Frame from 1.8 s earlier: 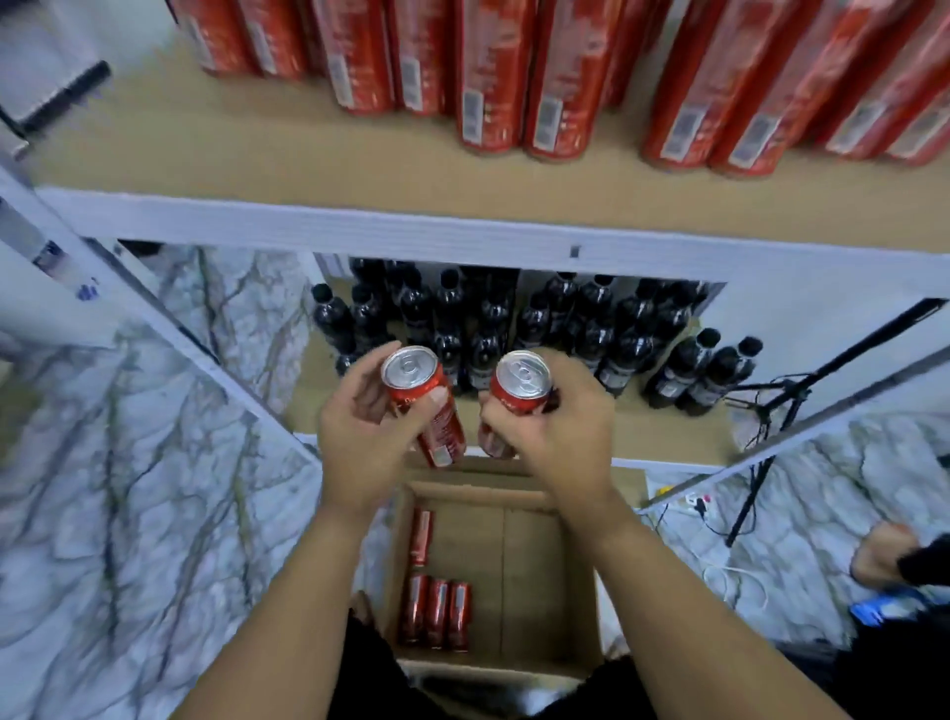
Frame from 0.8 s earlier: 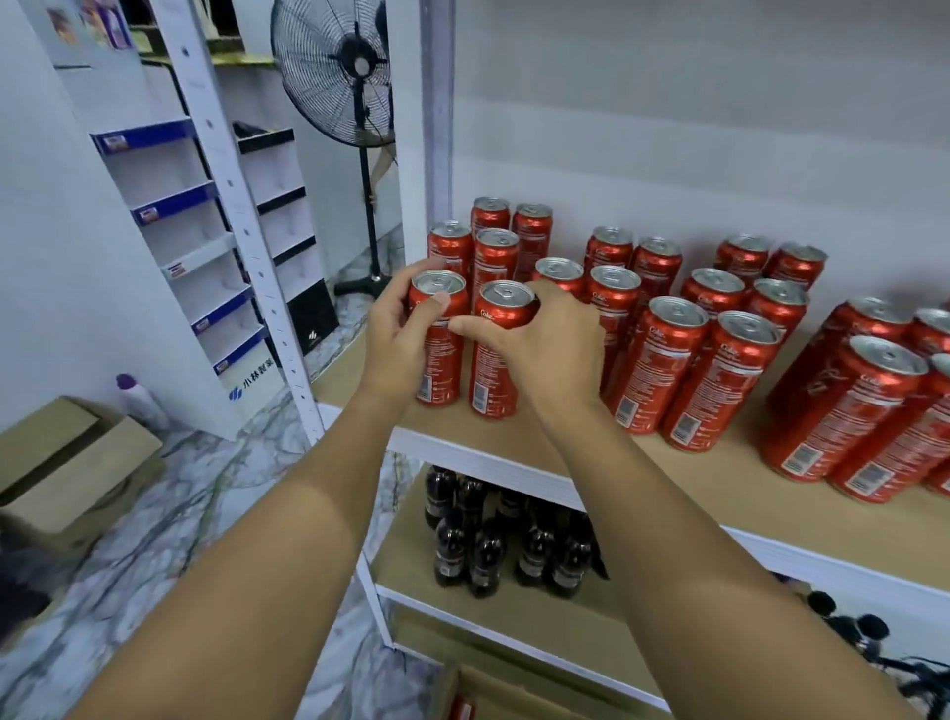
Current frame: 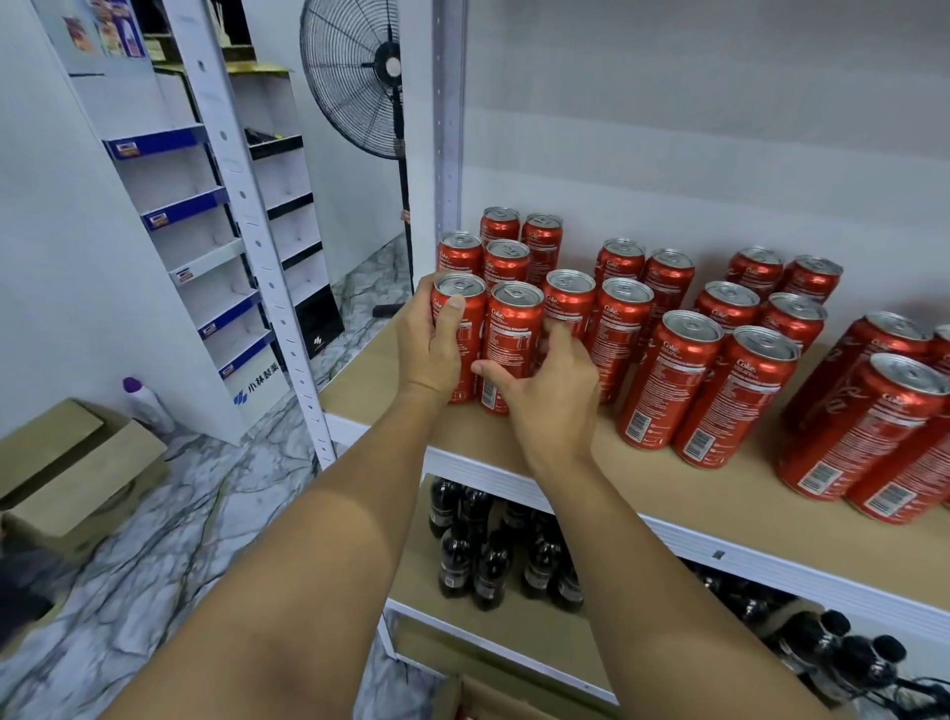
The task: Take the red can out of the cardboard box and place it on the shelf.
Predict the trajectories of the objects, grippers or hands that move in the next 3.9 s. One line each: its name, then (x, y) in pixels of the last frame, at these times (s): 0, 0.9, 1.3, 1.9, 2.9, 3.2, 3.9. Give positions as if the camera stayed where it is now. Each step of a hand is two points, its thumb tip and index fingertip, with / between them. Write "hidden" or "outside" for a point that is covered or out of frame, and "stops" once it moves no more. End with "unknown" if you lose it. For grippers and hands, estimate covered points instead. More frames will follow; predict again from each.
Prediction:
left hand: (459, 286)/(461, 277) (454, 542)/(446, 536) outside outside outside outside outside/(640, 712)
right hand: (472, 359)/(540, 324) (518, 562)/(548, 547) outside outside outside outside outside

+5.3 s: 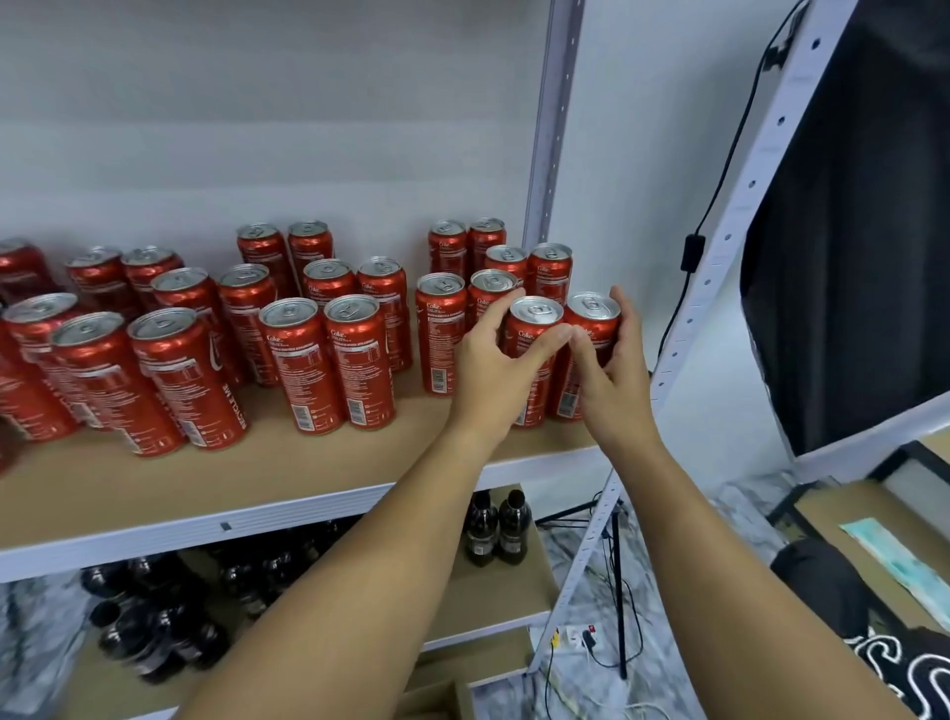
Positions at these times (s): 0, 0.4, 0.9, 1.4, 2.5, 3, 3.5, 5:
red Coca-Cola can: hidden hidden hidden hidden hidden hidden outside (140, 642)
red Coca-Cola can: outside outside outside outside outside outside outside (249, 616)
left hand: (566, 326)/(526, 292) (546, 370)/(493, 319) (548, 402)/(502, 346) (552, 401)/(511, 349) outside unknown
right hand: (576, 327)/(614, 289) (563, 386)/(599, 349) (558, 386)/(620, 336) (571, 393)/(623, 342) outside unknown

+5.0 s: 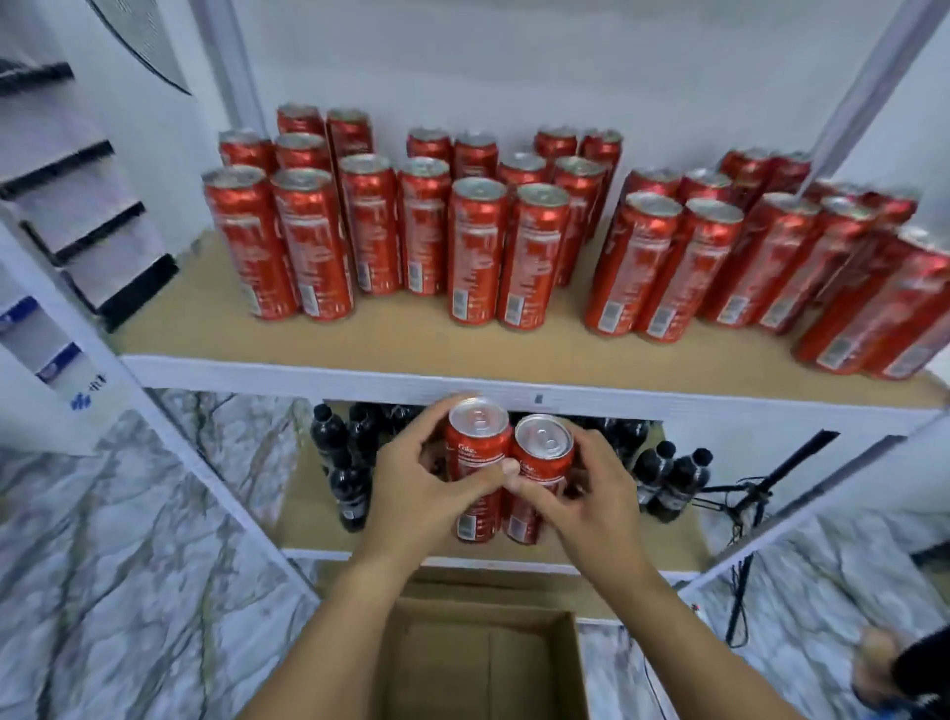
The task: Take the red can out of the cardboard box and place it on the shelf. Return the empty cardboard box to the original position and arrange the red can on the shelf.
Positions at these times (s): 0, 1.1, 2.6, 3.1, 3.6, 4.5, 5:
red Coca-Cola can: (478, 469) (535, 290) (553, 275) hidden hidden hidden hidden
red Coca-Cola can: (536, 478) (609, 287) (621, 281) hidden hidden hidden hidden
open cardboard box: (478, 668) (478, 668) (478, 668) (478, 668) (478, 702) (365, 718) outside
left hand: (513, 468)/(480, 401) (566, 294)/(523, 212) (504, 435)/(491, 406) (416, 667)/(393, 627) outside/(379, 663) outside/(222, 691) outside
right hand: (512, 476)/(542, 420) (594, 283)/(630, 215) (603, 444)/(635, 391) (557, 662)/(568, 632) outside/(567, 669) (505, 713)/(493, 642) (310, 671)/(286, 621)

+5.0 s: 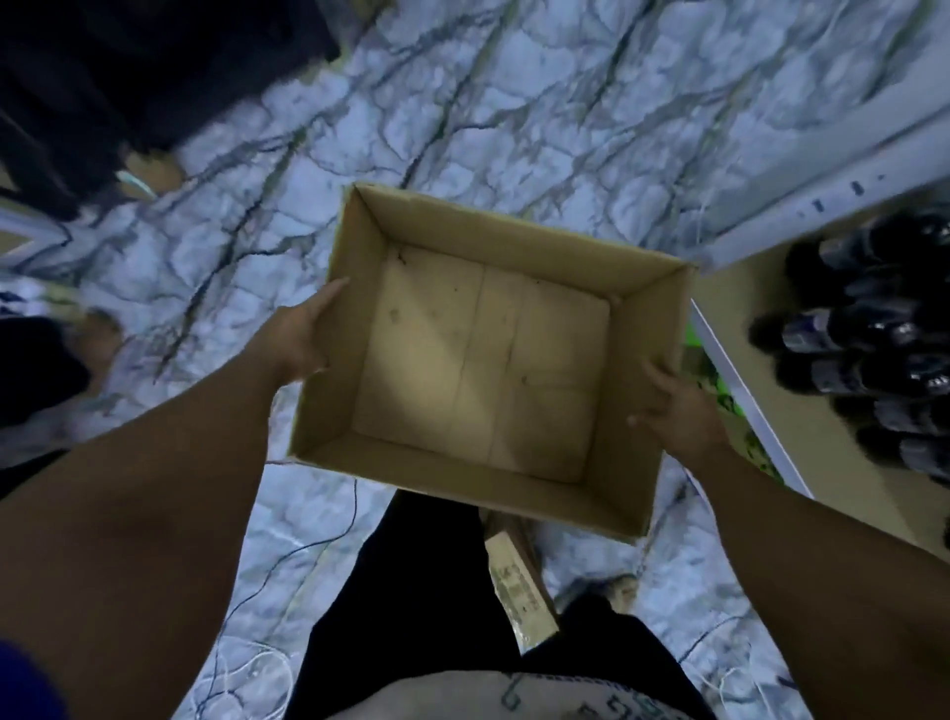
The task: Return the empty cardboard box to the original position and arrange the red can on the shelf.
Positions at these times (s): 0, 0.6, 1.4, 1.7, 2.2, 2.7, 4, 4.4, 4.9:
open cardboard box: (487, 364) (385, 96) outside outside outside outside outside stops
left hand: (318, 369)/(342, 277) (208, 190)/(197, 52) outside outside (391, 60)/(367, 12) (379, 44)/(353, 0) outside unknown
right hand: (637, 428)/(649, 365) (584, 129)/(578, 46) outside outside outside outside outside unknown

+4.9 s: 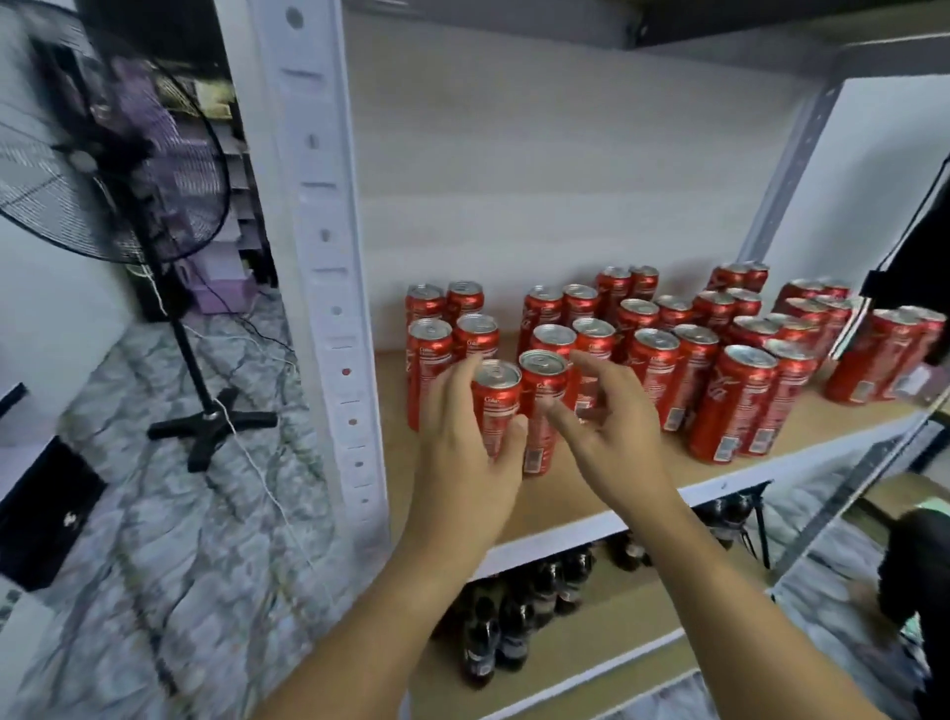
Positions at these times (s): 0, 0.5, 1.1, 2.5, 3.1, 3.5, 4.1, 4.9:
red Coca-Cola can: (494, 408) (467, 427) (444, 451) (440, 449) (430, 457) (431, 457) (438, 467) (441, 470)
red Coca-Cola can: (540, 411) (513, 415) (494, 436) (491, 437) (484, 443) (488, 442) (494, 447) (497, 452)
left hand: (517, 412)/(480, 351) (514, 403)/(477, 357) (499, 431)/(468, 380) (499, 456)/(443, 414) (481, 502)/(428, 450) (488, 506)/(429, 453) (486, 521)/(425, 466) (484, 522)/(430, 458)
right hand: (547, 395)/(571, 349) (544, 394)/(551, 353) (528, 428)/(539, 379) (520, 472)/(526, 395) (527, 498)/(521, 423) (511, 508)/(519, 432) (509, 519)/(519, 437) (518, 513)/(521, 432)

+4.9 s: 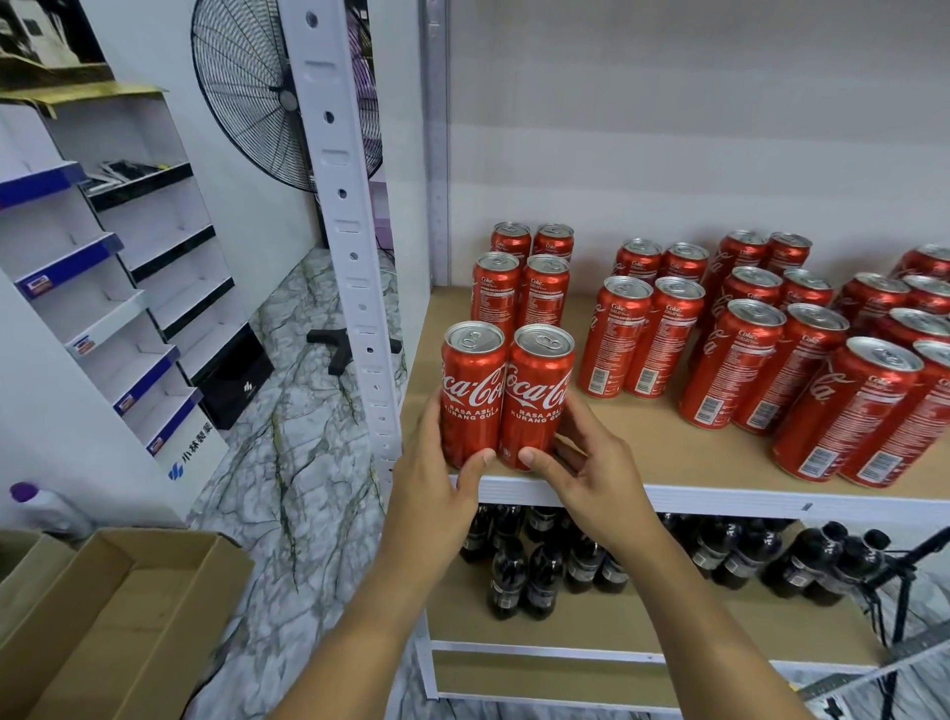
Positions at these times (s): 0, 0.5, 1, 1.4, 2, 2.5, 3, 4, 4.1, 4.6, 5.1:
left hand: (488, 447)/(446, 371) (488, 443)/(442, 372) (484, 437)/(443, 368) (486, 437)/(442, 368) (485, 438)/(442, 366) (501, 358)/(438, 292) (500, 247)/(483, 238) (515, 275)/(487, 278) (515, 271)/(484, 272) (511, 276)/(485, 269) (502, 278)/(482, 260)
right hand: (523, 450)/(548, 374) (522, 450)/(546, 375) (521, 447)/(550, 369) (519, 446)/(549, 370) (513, 447)/(550, 371) (550, 386)/(578, 325) (539, 257)/(559, 244) (535, 284)/(539, 263) (536, 281)/(535, 252) (537, 285)/(534, 257) (532, 288)/(530, 255)

